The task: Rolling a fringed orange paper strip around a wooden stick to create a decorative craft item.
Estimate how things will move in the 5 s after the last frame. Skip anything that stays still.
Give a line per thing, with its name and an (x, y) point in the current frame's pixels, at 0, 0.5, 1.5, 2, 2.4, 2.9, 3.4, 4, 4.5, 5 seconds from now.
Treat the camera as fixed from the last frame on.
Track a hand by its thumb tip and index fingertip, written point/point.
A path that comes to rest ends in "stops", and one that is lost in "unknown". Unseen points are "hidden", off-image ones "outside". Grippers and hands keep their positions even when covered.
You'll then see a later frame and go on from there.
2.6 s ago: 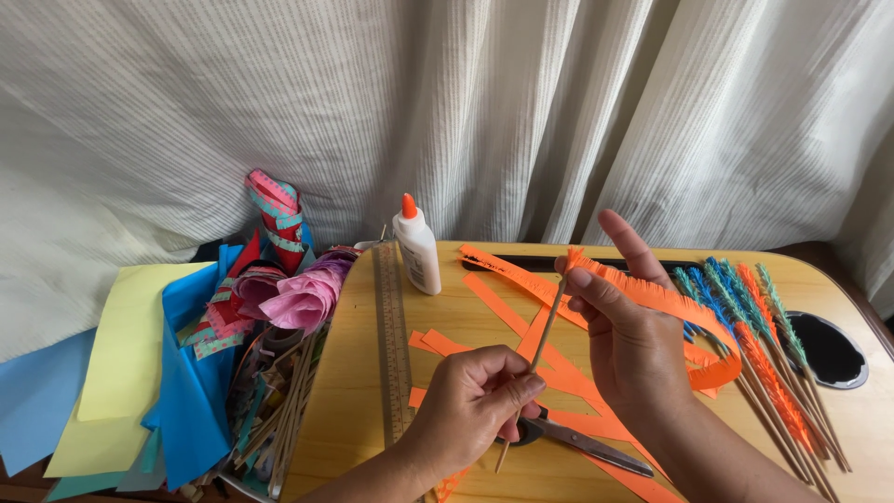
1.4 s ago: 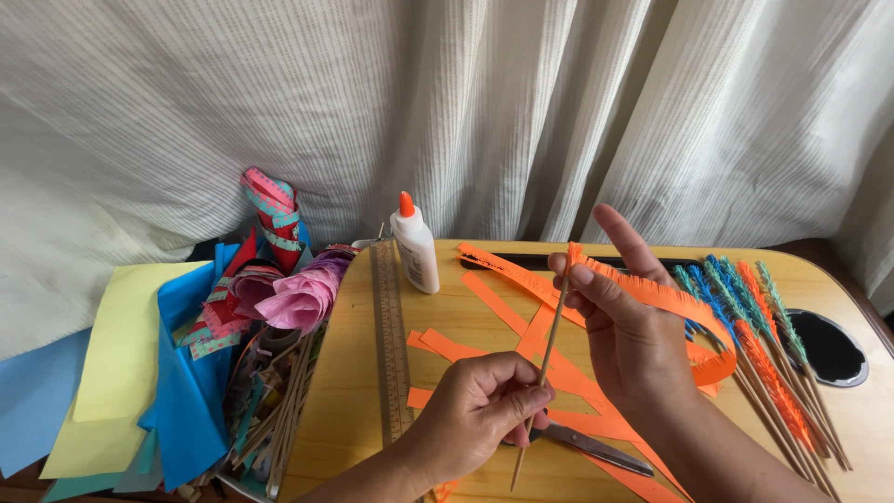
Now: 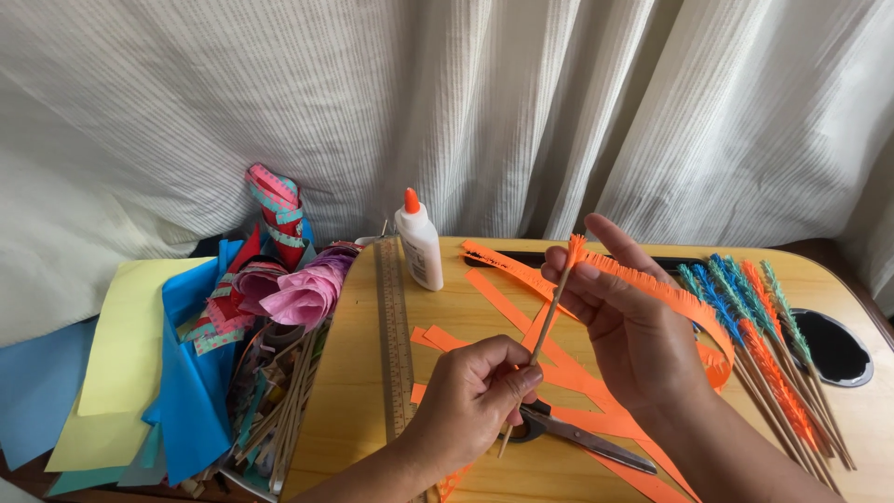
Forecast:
wooden stick: (538, 348) (536, 345) (550, 362) (548, 359) (547, 357) (544, 357) (546, 356) (549, 358) (542, 357) (553, 364)
left hand: (539, 371)/(532, 384) (536, 370)/(530, 382) (549, 387)/(542, 401) (546, 385)/(539, 402) (544, 385)/(537, 402) (543, 386)/(532, 402) (546, 385)/(529, 401) (550, 389)/(533, 405) (545, 384)/(524, 400) (552, 395)/(557, 405)
right hand: (583, 268)/(589, 223) (577, 278)/(596, 211) (586, 266)/(595, 206) (585, 267)/(612, 205) (583, 267)/(621, 205) (577, 273)/(614, 209) (591, 276)/(604, 215) (607, 270)/(613, 205) (575, 278)/(613, 205) (581, 275)/(592, 206)

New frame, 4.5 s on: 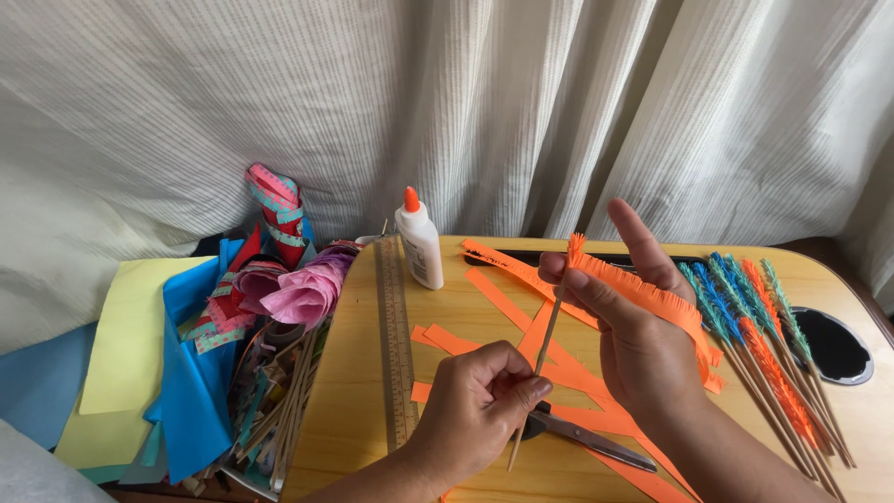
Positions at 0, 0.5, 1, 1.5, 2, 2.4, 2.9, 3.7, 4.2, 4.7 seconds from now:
fringed orange paper strip: (659, 302) (666, 292) (657, 296) (646, 297) (637, 296) (649, 304) (662, 285) (659, 287) (661, 291) (655, 304)
left hand: (545, 382)/(524, 398) (552, 393)/(557, 403) (546, 386)/(540, 400) (543, 378)/(533, 394) (545, 383)/(532, 397) (542, 384)/(530, 398) (550, 389)/(556, 403) (552, 393)/(552, 408) (557, 391)/(552, 406) (555, 391)/(540, 407)
right hand: (575, 277)/(613, 203) (581, 273)/(592, 204) (576, 273)/(595, 210) (571, 289)/(595, 211) (590, 275)/(636, 185) (570, 278)/(633, 187) (586, 266)/(601, 197) (578, 269)/(589, 204) (580, 267)/(605, 196) (578, 271)/(612, 198)

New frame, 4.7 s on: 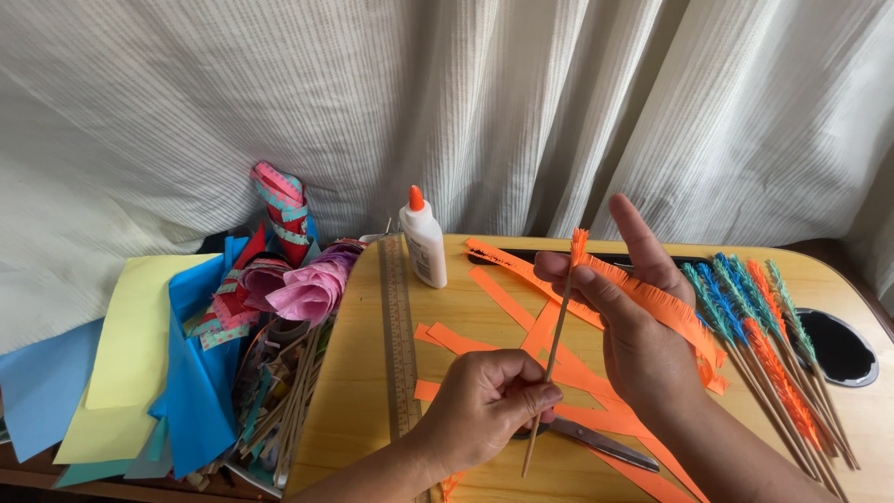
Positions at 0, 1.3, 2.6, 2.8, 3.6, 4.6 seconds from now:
fringed orange paper strip: (659, 303) (658, 292) (644, 308) (650, 302) (638, 304) (644, 293)
left hand: (559, 389)/(544, 405) (563, 402)/(585, 408) (557, 388)/(547, 407) (561, 391)/(552, 408) (571, 410)/(550, 421) (567, 398)/(555, 416)
right hand: (583, 270)/(617, 197) (579, 275)/(602, 194) (561, 285)/(615, 192) (570, 284)/(611, 190) (571, 286)/(607, 199) (587, 271)/(617, 196)

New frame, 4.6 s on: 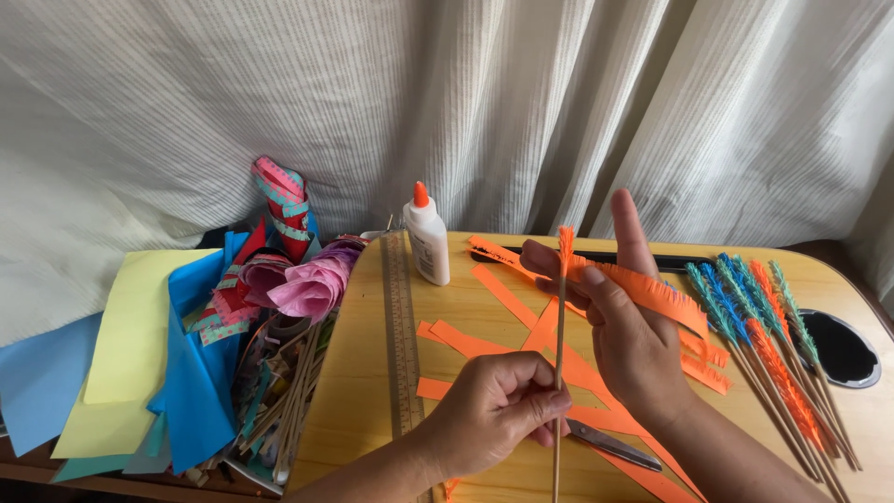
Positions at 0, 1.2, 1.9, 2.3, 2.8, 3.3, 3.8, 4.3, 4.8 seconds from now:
wooden stick: (559, 363) (547, 353) (553, 353) (551, 346) (547, 347) (548, 350) (544, 347) (558, 349) (550, 338)
fringed orange paper strip: (650, 292) (649, 298) (651, 287) (650, 287) (651, 301) (646, 316) (646, 309) (656, 293) (659, 298)
left hand: (571, 396)/(558, 414) (552, 382)/(535, 398) (557, 384)/(547, 401) (551, 379)/(542, 395) (547, 379)/(533, 396) (550, 382)/(531, 398) (554, 383)/(522, 395) (557, 384)/(576, 387) (547, 364)/(549, 384)
right hand: (592, 269)/(623, 194) (571, 273)/(628, 196) (578, 271)/(610, 200) (581, 268)/(615, 198) (573, 273)/(630, 197) (572, 279)/(639, 203) (565, 280)/(633, 195) (585, 273)/(627, 187) (586, 271)/(622, 189)

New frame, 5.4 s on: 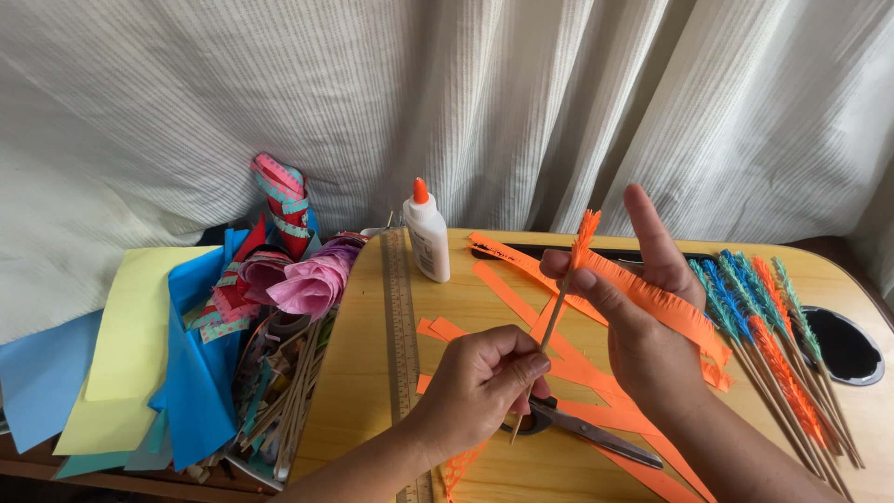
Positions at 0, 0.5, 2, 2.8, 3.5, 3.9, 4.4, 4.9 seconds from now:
wooden stick: (549, 328) (558, 336) stops
fringed orange paper strip: (661, 303) (664, 287) (650, 315) (652, 309) (649, 317) (644, 320) (656, 300) (650, 299)
left hand: (545, 360)/(539, 378) (554, 382)/(558, 401) (565, 389)/(542, 404) (558, 373)/(555, 388) (555, 371)/(551, 388) (557, 376)/(546, 389) (555, 375)/(566, 387) (559, 374)/(550, 389)
right hand: (579, 273)/(634, 188) (584, 270)/(612, 190) (579, 277)/(647, 195) (586, 265)/(652, 188) (577, 272)/(650, 189) (576, 272)/(639, 192) (579, 269)/(615, 190) (576, 267)/(611, 196)

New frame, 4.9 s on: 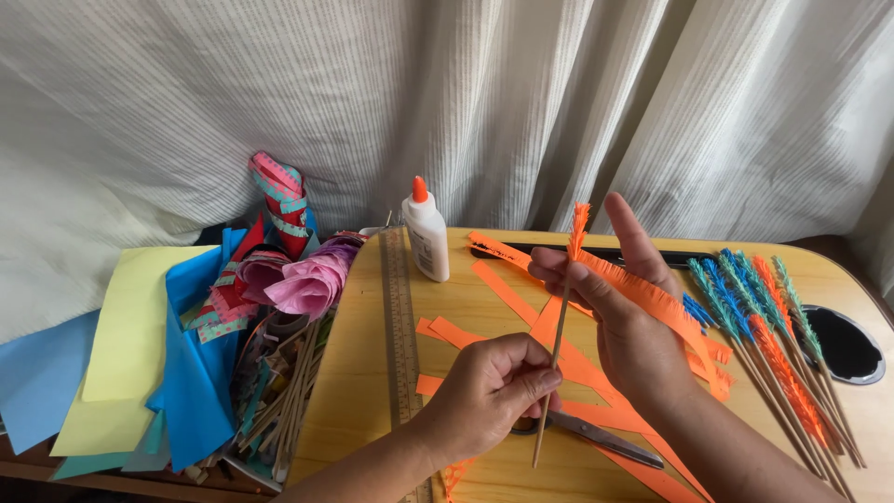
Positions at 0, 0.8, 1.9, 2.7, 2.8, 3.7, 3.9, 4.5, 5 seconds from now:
fringed orange paper strip: (651, 298) (649, 294) (659, 297) (657, 310) (656, 313) (661, 297) (658, 303) (666, 310) (668, 294)
left hand: (559, 374)/(550, 389) (559, 375)/(563, 382) (552, 364)/(550, 377) (550, 368)/(543, 380) (549, 368)/(543, 378) (561, 375)/(561, 394) (559, 374)/(552, 392) (553, 371)/(548, 385) (560, 385)/(566, 403)
right hand: (577, 266)/(612, 194) (574, 270)/(597, 200) (572, 272)/(627, 194) (575, 272)/(633, 202) (573, 272)/(631, 204) (580, 270)/(618, 195) stops

